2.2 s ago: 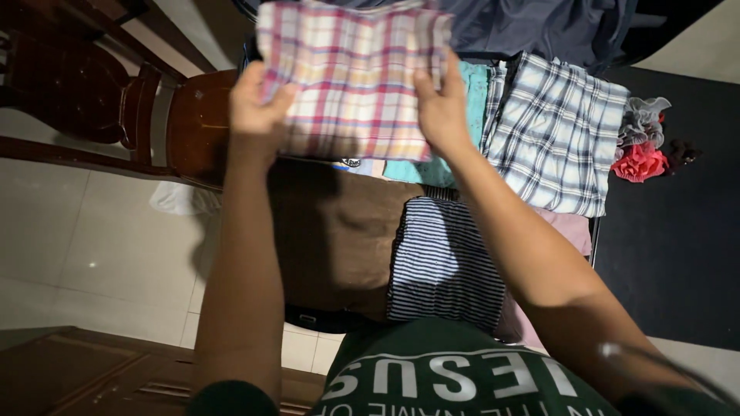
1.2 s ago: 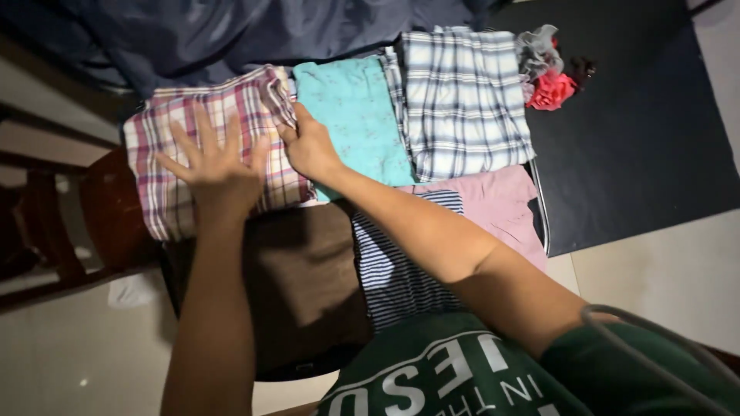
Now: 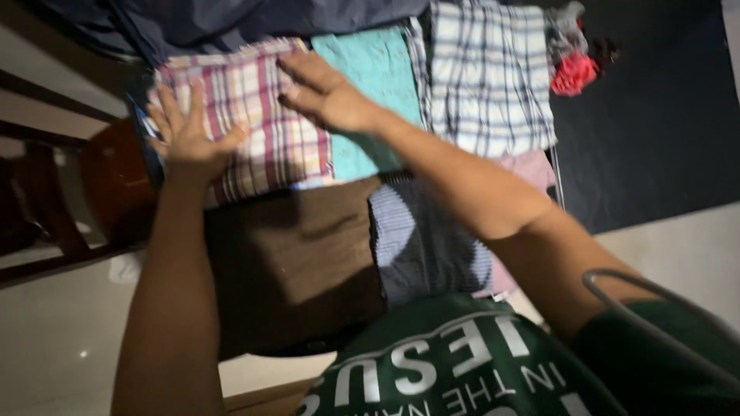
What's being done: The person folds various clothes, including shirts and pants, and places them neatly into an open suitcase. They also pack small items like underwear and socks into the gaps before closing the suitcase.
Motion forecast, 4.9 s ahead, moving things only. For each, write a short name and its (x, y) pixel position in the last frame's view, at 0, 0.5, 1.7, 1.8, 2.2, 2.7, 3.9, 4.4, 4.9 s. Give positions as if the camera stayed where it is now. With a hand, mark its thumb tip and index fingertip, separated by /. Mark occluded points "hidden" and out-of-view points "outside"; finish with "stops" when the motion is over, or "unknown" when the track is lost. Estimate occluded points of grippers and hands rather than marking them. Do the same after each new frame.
red and cream plaid garment: (243, 121) (238, 129) (214, 121) stops
navy striped garment: (430, 243) (430, 243) (404, 192) (406, 191) (405, 213) (406, 227) (343, 80) (364, 66) (359, 72)
left hand: (246, 133)/(197, 88) (352, 185)/(325, 118) (339, 199)/(331, 190) (339, 208)/(346, 206) (347, 202)/(373, 208) (393, 217)/(391, 206) (313, 83)/(292, 59) (358, 81)/(332, 32) (365, 94)/(331, 39)
right hand: (287, 98)/(281, 55) (372, 152)/(360, 121) (424, 236)/(412, 213) (438, 210)/(421, 207) (401, 276)/(389, 241) (407, 215)/(416, 181) (459, 158)/(461, 145) (375, 20)/outside (361, 40)/(380, 12)

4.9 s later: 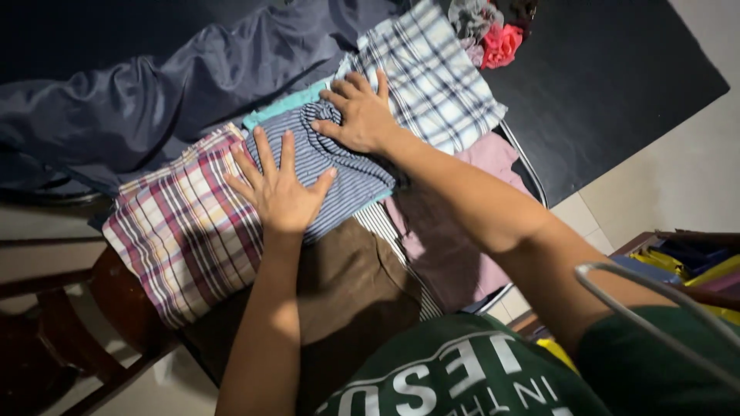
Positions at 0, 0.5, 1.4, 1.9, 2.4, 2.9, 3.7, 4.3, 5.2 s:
navy striped garment: (321, 165) (334, 186) stops
dusty pink garment: (457, 231) (457, 231) (457, 231) (457, 231) (457, 231) (457, 231) (457, 231) (457, 231) (485, 263)
left hand: (335, 173)/(288, 135) (352, 139)/(303, 108) (376, 84)/(362, 72) (382, 95)/(363, 74) (372, 88)/(360, 76) (436, 134)/(413, 106) (416, 193)/(393, 163) (438, 331)/(411, 281) (406, 322)/(402, 296)
right hand: (316, 124)/(326, 89) (370, 58)/(382, 35) (376, 72)/(383, 57) (380, 82)/(380, 65) (412, 107)/(422, 71) (410, 125)/(428, 79) (472, 138)/(471, 111) (489, 306)/(456, 279) (479, 293)/(455, 270)

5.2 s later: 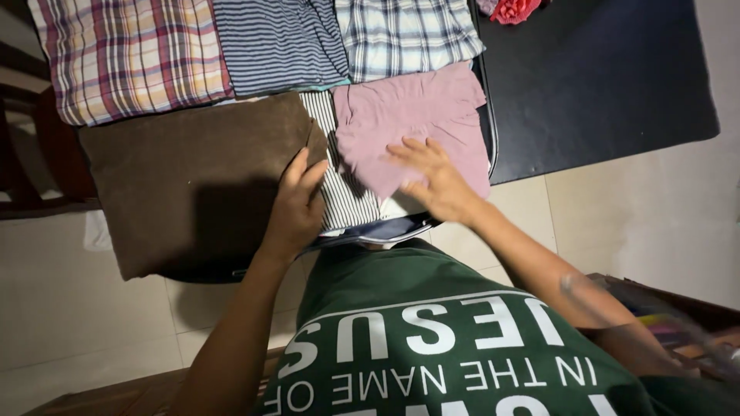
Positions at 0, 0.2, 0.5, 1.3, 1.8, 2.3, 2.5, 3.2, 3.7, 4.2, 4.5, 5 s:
dusty pink garment: (413, 129) (410, 128) (419, 120) (414, 127) (423, 144) stops
brown folded shirt: (202, 185) (202, 185) (202, 185) (202, 185) (202, 185) (238, 166) (238, 167) (246, 157) (256, 168) (259, 138) (330, 102) (263, 157)
left hand: (319, 192)/(324, 161) (350, 233)/(346, 190) (343, 190)/(340, 187) (363, 210)/(363, 182) (190, 177)/(170, 162) (159, 176)/(159, 182) (162, 177)/(153, 186) (156, 173)/(173, 150) (167, 181)/(172, 161) (167, 154)/(196, 92) (213, 136)/(236, 75) (179, 183)/(172, 163)
right hand: (400, 187)/(387, 159) (413, 165)/(404, 145) (430, 141)/(418, 144) (422, 149)/(403, 132) (346, 195)/(343, 160) (302, 141)/(315, 145) (299, 142)/(295, 152) (314, 126)/(304, 120) (343, 142)/(343, 142) (355, 121)/(343, 125) (423, 83)/(394, 83) (348, 125)/(345, 123)

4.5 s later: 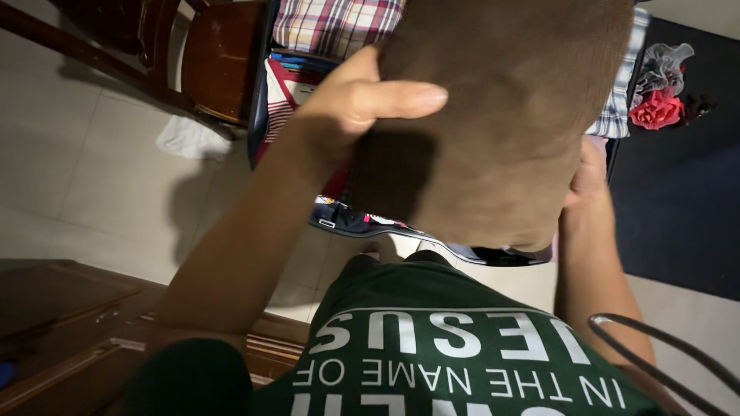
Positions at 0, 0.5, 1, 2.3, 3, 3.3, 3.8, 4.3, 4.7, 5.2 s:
brown folded shirt: (491, 116) (376, 140) (383, 137) (363, 146) (355, 157) (359, 150) stops
left hand: (422, 106)/(445, 63) (297, 134)/(295, 115) (369, 113)/(356, 69) (310, 85)/(286, 87) (316, 96)/(299, 79) (364, 159)/(342, 114) (433, 208)/(432, 164) (457, 234)/(462, 194) (466, 248)/(498, 212) (467, 252)/(483, 212)
right hand: (562, 131)/(528, 121) (464, 142)/(459, 139) (481, 129)/(485, 134) (336, 120)/(340, 82) (326, 109)/(337, 84) (406, 133)/(412, 95) (447, 156)/(450, 122) (468, 190)/(480, 153) (540, 159)/(559, 137) (532, 210)/(555, 165)

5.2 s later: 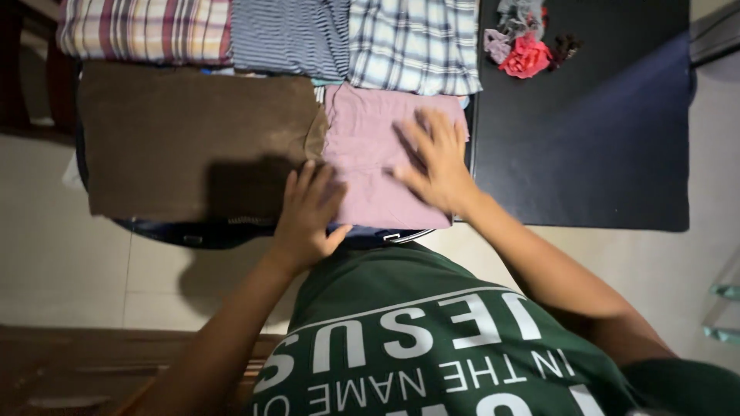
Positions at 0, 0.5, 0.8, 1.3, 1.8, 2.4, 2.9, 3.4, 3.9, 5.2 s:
bright pink scrunchie: (526, 55) (526, 55) (526, 55) (526, 55) (527, 77) (548, 66) (466, 131) (352, 191) (230, 167) (156, 226)
left hand: (344, 230)/(344, 187) (323, 247)/(313, 234) (337, 245)/(328, 230) (413, 190)/(402, 148) (411, 199)/(403, 157) (404, 196)/(399, 155) (421, 212)/(406, 170) (359, 194)/(343, 181) (208, 173)/(201, 164) (163, 227)/(141, 216)
right hand: (395, 175)/(404, 125) (395, 233)/(379, 187) (389, 223)/(380, 173) (464, 133)/(459, 126) (510, 94)/(524, 67) (559, 67)/(545, 60) (470, 137)/(468, 123) (355, 195)/(353, 182) (281, 151)/(272, 139) (288, 192)/(279, 182)

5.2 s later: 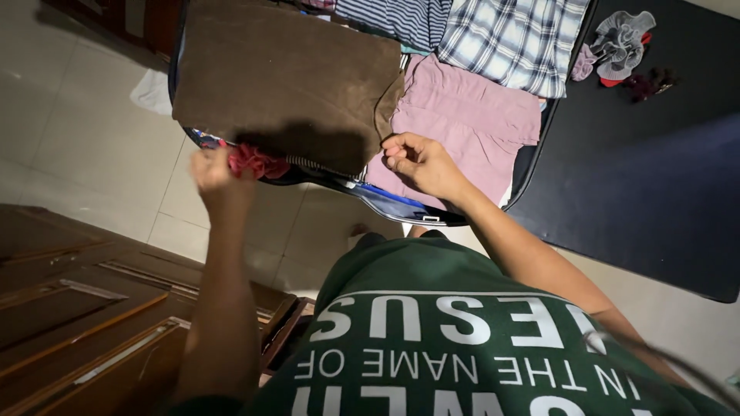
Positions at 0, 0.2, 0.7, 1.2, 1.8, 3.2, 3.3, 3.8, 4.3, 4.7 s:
bright pink scrunchie: (254, 162) (269, 162) (219, 148) (218, 152) hidden (205, 156) stops
small lilac scrunchie: (584, 61) (584, 61) (584, 61) (584, 61) (584, 61) (560, 80) (549, 79) (380, 168) hidden hidden
left hand: (254, 165)/(239, 148) (267, 165)/(260, 154) (241, 154)/(226, 147) (254, 165)/(226, 151) (256, 164)/(230, 145) (292, 136)/(241, 111) (311, 129)/(265, 101) (357, 179)/(360, 162) (260, 176)/(245, 165) (243, 176)/(247, 170)
right hand: (391, 163)/(384, 150) (390, 165)/(384, 154) (396, 161)/(388, 153) (398, 158)/(391, 150) (406, 162)/(396, 151) (565, 80)/(566, 77) (552, 86)/(555, 83) (407, 164)/(401, 154) (415, 151)/(406, 146) (418, 150)/(408, 145)

